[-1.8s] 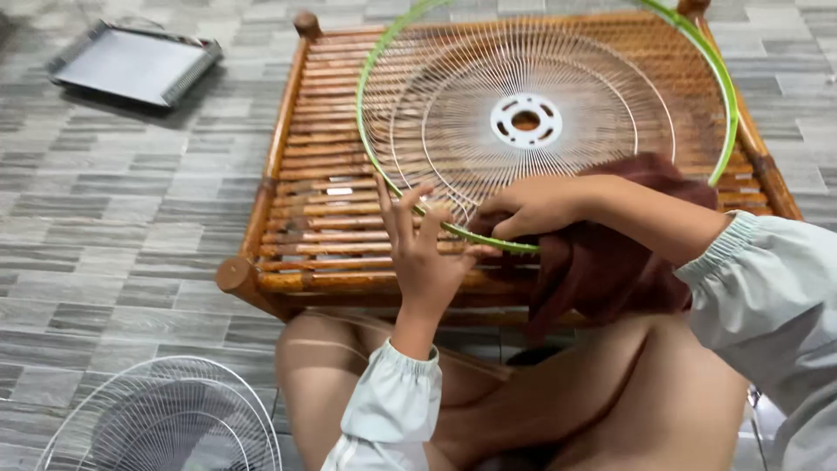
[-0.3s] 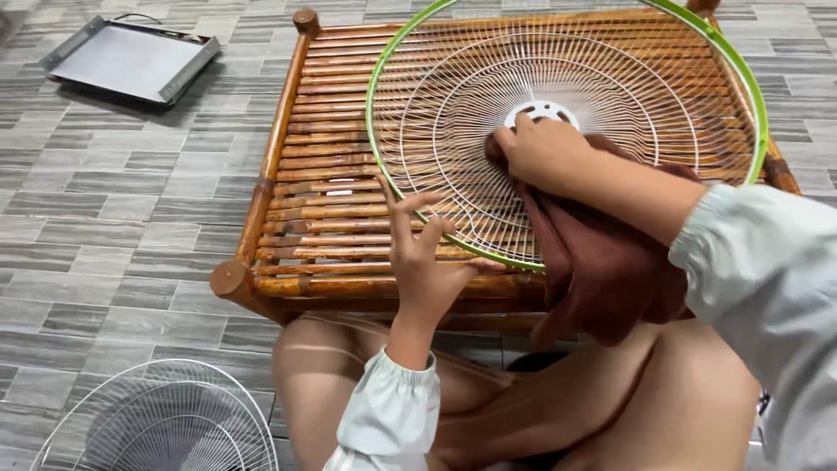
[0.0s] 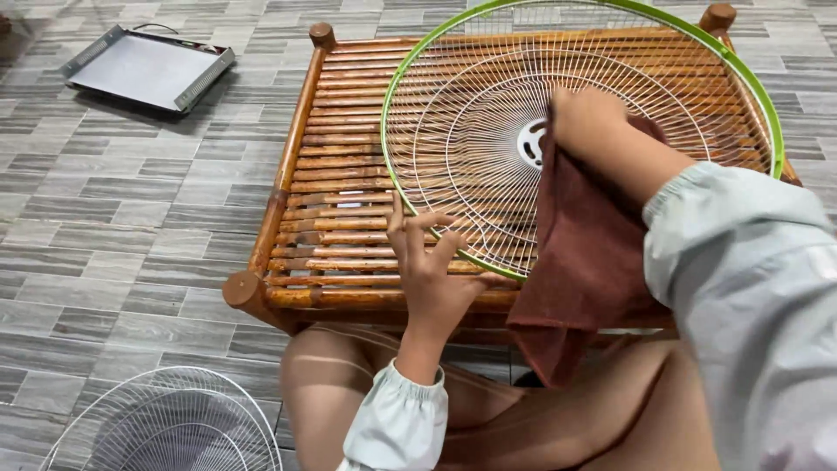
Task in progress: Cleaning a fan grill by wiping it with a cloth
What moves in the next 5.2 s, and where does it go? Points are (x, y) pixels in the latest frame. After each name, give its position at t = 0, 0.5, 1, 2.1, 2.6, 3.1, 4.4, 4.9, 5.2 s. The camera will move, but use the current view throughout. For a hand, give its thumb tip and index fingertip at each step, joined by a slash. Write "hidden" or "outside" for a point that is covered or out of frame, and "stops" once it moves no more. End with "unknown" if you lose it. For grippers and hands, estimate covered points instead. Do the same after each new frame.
green-rimmed white wire fan grill: (562, 140) (562, 131) (564, 140) (573, 148) (580, 155) (434, 100) (505, 140) (522, 130) (522, 130)
dark brown cloth: (585, 246) (568, 236) (600, 272) (585, 252) outside outside hidden (610, 205) (602, 205)
left hand: (506, 270)/(473, 244) (504, 268)/(461, 254) (503, 270)/(464, 254) (513, 281)/(466, 263) (541, 300)/(521, 265) (399, 136)/(384, 144) (479, 288)/(479, 277) (467, 322)/(467, 286) (485, 254)/(492, 214)
right hand: (554, 112)/(569, 109) (503, 131)/(498, 127) (558, 171)/(582, 197) (582, 147)/(582, 134) (811, 180)/(744, 227) (644, 29)/(636, 55) unknown

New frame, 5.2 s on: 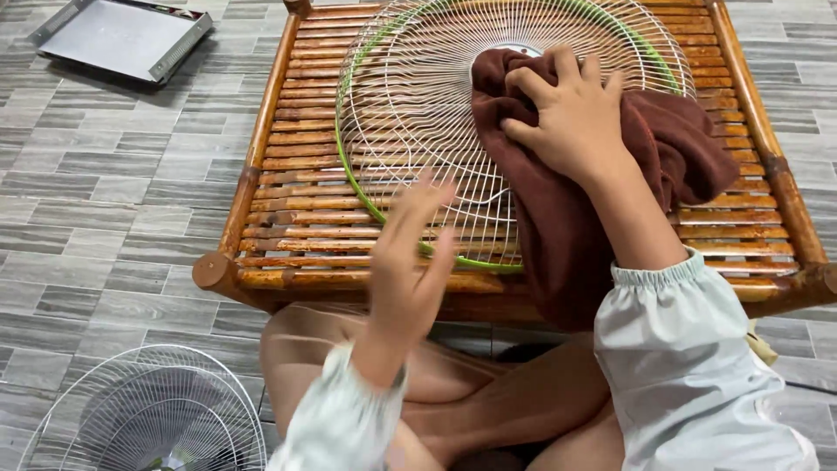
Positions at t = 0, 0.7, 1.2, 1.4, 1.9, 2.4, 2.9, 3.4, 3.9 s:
green-rimmed white wire fan grill: (497, 105) (513, 98) (513, 97) (518, 99) (520, 98) (520, 98) (505, 95) (519, 98) (517, 95)
dark brown cloth: (582, 183) (603, 251) (576, 217) (594, 253) (617, 253) (628, 274) (557, 195) (586, 251) (568, 252)
left hand: (449, 233)/(454, 192) (465, 189)/(465, 143) (468, 181)/(467, 142) (462, 179)/(468, 140) (457, 184)/(472, 145) (435, 163)/(459, 132) (441, 164)/(462, 129) (445, 164)/(464, 130) (443, 171)/(462, 138)
right hand: (509, 121)/(515, 78) (552, 185)/(562, 152) (521, 133)/(523, 99) (553, 196)/(556, 157) (539, 238)/(550, 207) (509, 283)/(514, 264) (501, 91)/(516, 61) (532, 169)/(548, 143) (530, 176)/(558, 150)

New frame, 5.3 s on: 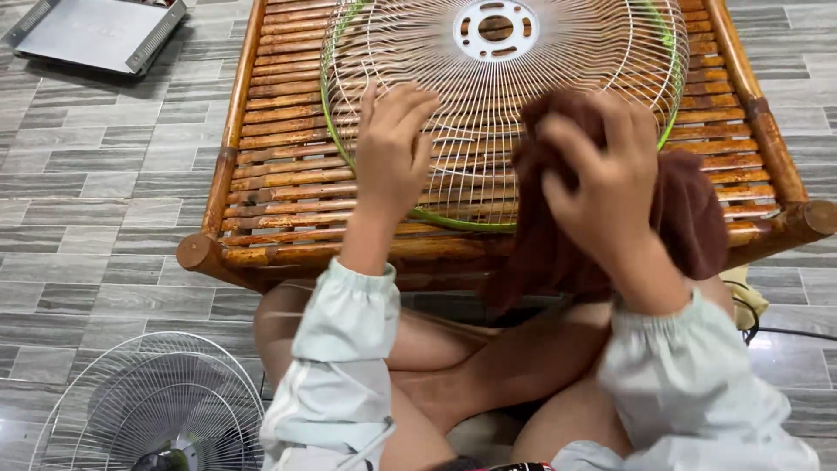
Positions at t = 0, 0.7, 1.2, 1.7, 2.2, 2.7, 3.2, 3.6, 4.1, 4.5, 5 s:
green-rimmed white wire fan grill: (498, 65) (500, 61) (494, 58) (501, 69) (493, 64) (495, 68) (493, 56) (501, 66) (499, 60) (510, 74) (522, 83)
dark brown cloth: (608, 209) (614, 218) (579, 170) (628, 227) (578, 190) (603, 219) (570, 173) (585, 215) (571, 184) (569, 209) (597, 254)
left hand: (419, 121)/(438, 101) (421, 137)/(444, 105) (421, 135)/(444, 106) (420, 133)/(445, 104) (418, 131)/(443, 104) (414, 136)/(441, 111) (412, 136)/(440, 110) (402, 120)/(432, 105) (406, 125)/(430, 110) (402, 118)/(421, 114) (409, 117)/(435, 120)
right hand: (550, 163)/(545, 130) (539, 210)/(535, 171) (508, 69)/(504, 47) (552, 225)/(549, 196) (517, 82)/(519, 71) (525, 210)/(524, 186) (506, 70)/(506, 46) (526, 172)/(531, 136) (512, 84)/(512, 62) (504, 172)/(506, 133) (518, 218)/(511, 203)

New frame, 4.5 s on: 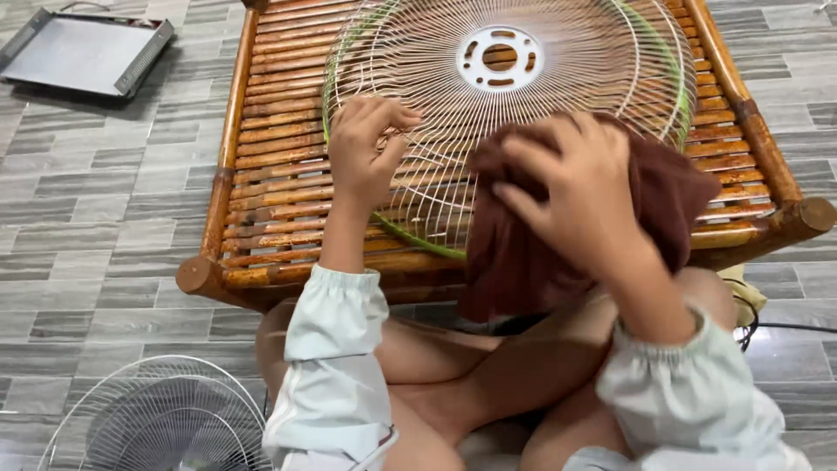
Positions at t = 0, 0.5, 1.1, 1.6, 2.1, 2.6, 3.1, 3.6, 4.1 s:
green-rimmed white wire fan grill: (504, 84) (516, 92) (512, 81) (511, 81) (522, 68) (519, 78) (511, 86) (514, 69) (512, 84)
dark brown cloth: (569, 216) (600, 259) (578, 270) (542, 259) (515, 225) (532, 231) (537, 256) (538, 215) (571, 264)
left hand: (397, 130)/(416, 125) (404, 129)/(430, 131) (398, 128)/(433, 130) (402, 129)/(436, 131) (409, 129)/(438, 134) (410, 135)/(445, 132) (413, 135)/(443, 126) (416, 139)/(447, 128) (408, 136)/(444, 131)
right hand: (502, 181)/(503, 142) (518, 227)/(511, 212) (504, 240)/(489, 232) (461, 249)/(439, 229) (460, 146)/(476, 107) (474, 184)/(459, 164) (482, 227)/(467, 209) (510, 113)/(507, 85) (518, 244)/(507, 243)

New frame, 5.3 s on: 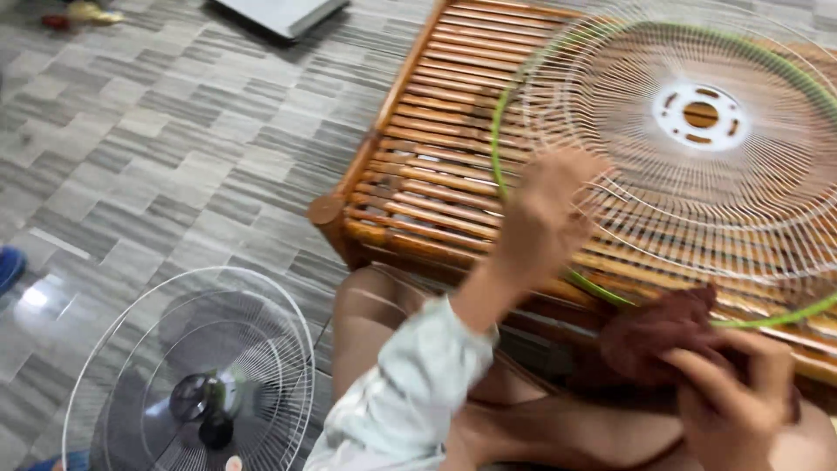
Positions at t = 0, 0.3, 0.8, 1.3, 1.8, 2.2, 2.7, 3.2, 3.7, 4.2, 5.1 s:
green-rimmed white wire fan grill: (691, 141) (677, 158) (677, 158) (677, 158) (677, 158) (677, 158) (661, 150) (673, 142) (672, 132) (669, 123) (665, 124)
dark brown cloth: (667, 340) (721, 366) (697, 368) (627, 405) (664, 323) (682, 352) (750, 250) (709, 297) (701, 253) (619, 293) (581, 296)
left hand: (608, 201)/(612, 164) (667, 440)/(714, 317) (648, 353)/(675, 323) (621, 394)/(639, 381) (628, 291)/(659, 261) (701, 316)/(710, 269) (616, 205)/(619, 184) (587, 196)/(615, 180) (586, 184)/(611, 171) (580, 186)/(597, 179) (579, 184)/(584, 189)
right hand: (687, 373)/(679, 357) (784, 364)/(793, 333) (701, 426)/(726, 321) (687, 393)/(647, 324) (708, 341)/(714, 301) (687, 404)/(730, 325) (698, 139)/(716, 115) (701, 257)/(726, 224) (664, 161)/(695, 153) (606, 270)/(642, 242) (581, 252)/(605, 216)

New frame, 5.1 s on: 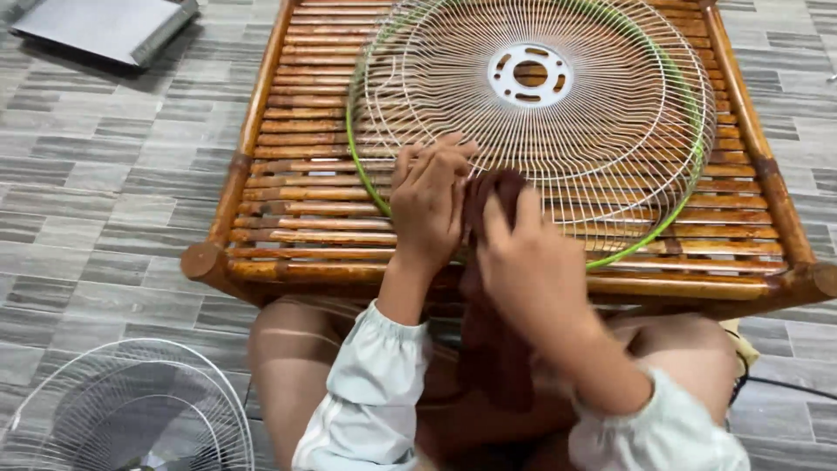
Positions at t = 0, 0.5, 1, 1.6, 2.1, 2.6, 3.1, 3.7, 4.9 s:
green-rimmed white wire fan grill: (530, 102) (523, 109) (538, 109) (535, 106) (536, 106) (539, 105) (539, 105) (540, 115) (531, 127)
dark brown cloth: (494, 281) (500, 257) (557, 251) (558, 283) (577, 236) (594, 213) (594, 207) (565, 241) (560, 214)
left hand: (463, 176)/(469, 180) (465, 180)/(466, 163) (484, 183)/(491, 159) (482, 182)/(500, 170) (484, 185)/(500, 174) (565, 302)/(574, 257) (597, 319)/(602, 289) (509, 196)/(522, 158) (507, 193)/(518, 157)
right hand: (486, 239)/(499, 199) (487, 221)/(497, 180) (554, 137)/(557, 119) (564, 258)/(575, 243) (582, 170)/(591, 158) (588, 205)/(601, 184) (591, 216)/(601, 193) (568, 178)/(582, 157) (549, 126)/(556, 112)

